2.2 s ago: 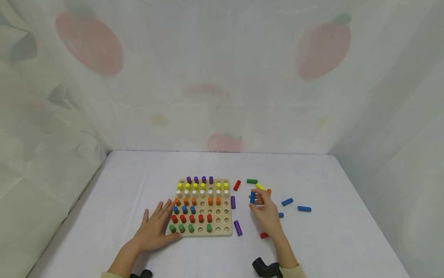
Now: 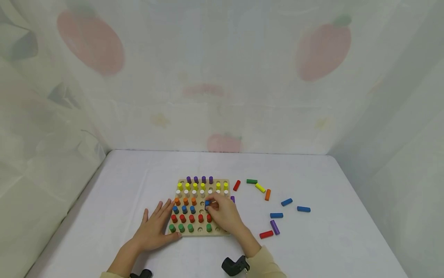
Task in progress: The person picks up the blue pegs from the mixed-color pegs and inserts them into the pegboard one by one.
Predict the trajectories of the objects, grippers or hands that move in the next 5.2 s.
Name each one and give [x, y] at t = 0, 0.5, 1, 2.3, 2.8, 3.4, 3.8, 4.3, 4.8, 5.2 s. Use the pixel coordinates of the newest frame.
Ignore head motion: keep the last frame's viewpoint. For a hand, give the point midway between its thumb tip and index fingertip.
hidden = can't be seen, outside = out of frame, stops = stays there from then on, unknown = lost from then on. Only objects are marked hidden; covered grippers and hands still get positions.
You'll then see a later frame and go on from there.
right hand: [200, 206] [196, 207] [194, 208] [195, 208] [206, 207] [229, 203] [245, 202] [265, 203] [271, 207] [271, 213]

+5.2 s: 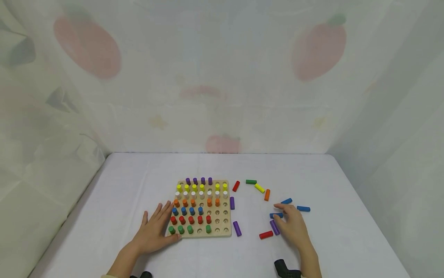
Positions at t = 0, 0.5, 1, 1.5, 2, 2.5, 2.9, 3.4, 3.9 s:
blue peg: [276, 215] [276, 215] [276, 214] [278, 212] [275, 208] [266, 205] [257, 204] [245, 205] [232, 206]
right hand: [270, 213] [269, 214] [269, 215] [270, 214] [268, 209] [259, 206] [251, 204] [238, 204] [225, 207]

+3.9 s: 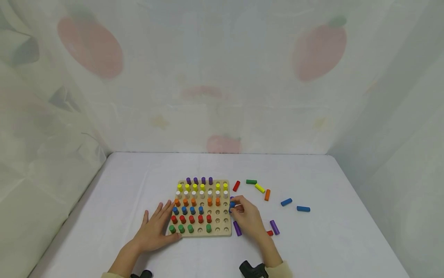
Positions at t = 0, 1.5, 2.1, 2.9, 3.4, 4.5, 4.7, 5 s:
blue peg: [232, 205] [212, 207] [210, 207] stops
right hand: [225, 206] [204, 209] [203, 209] [203, 209] [209, 207] [250, 198] [257, 197] [266, 195]

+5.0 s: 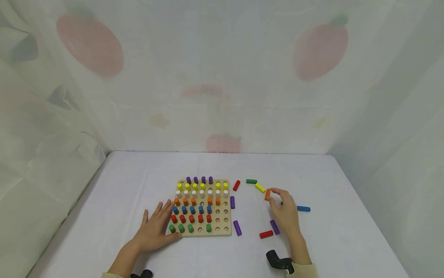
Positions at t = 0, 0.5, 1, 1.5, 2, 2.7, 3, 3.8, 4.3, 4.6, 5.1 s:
blue peg: [282, 203] [282, 203] [282, 203] [287, 201] [286, 202] [283, 195] [278, 195] [255, 196] [251, 198] [247, 199] [238, 201]
right hand: [266, 195] [276, 197] [282, 199] [283, 202] [282, 203] [279, 197] [273, 196] [250, 197] [245, 199] [240, 198] [232, 200]

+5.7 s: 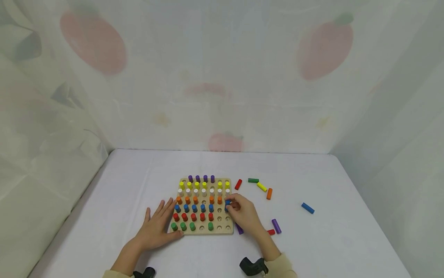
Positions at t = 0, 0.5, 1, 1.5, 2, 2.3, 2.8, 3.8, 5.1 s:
blue peg: [228, 203] [221, 206] stops
right hand: [220, 204] [214, 207] [212, 208] [213, 208] [224, 202] [239, 199] [266, 195] [302, 201] [299, 205]

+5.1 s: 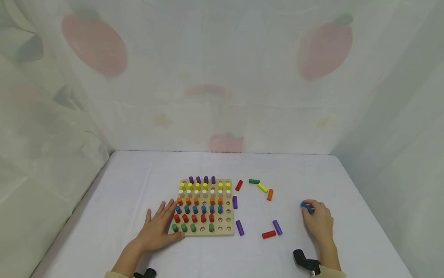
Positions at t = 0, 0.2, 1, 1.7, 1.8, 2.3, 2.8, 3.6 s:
blue peg: [307, 207] [304, 205] [278, 200] [252, 203] [250, 203] [237, 205] [230, 206] [229, 208]
right hand: [300, 206] [298, 205] [272, 200] [247, 204] [244, 204] [231, 205] [223, 208] [222, 209]

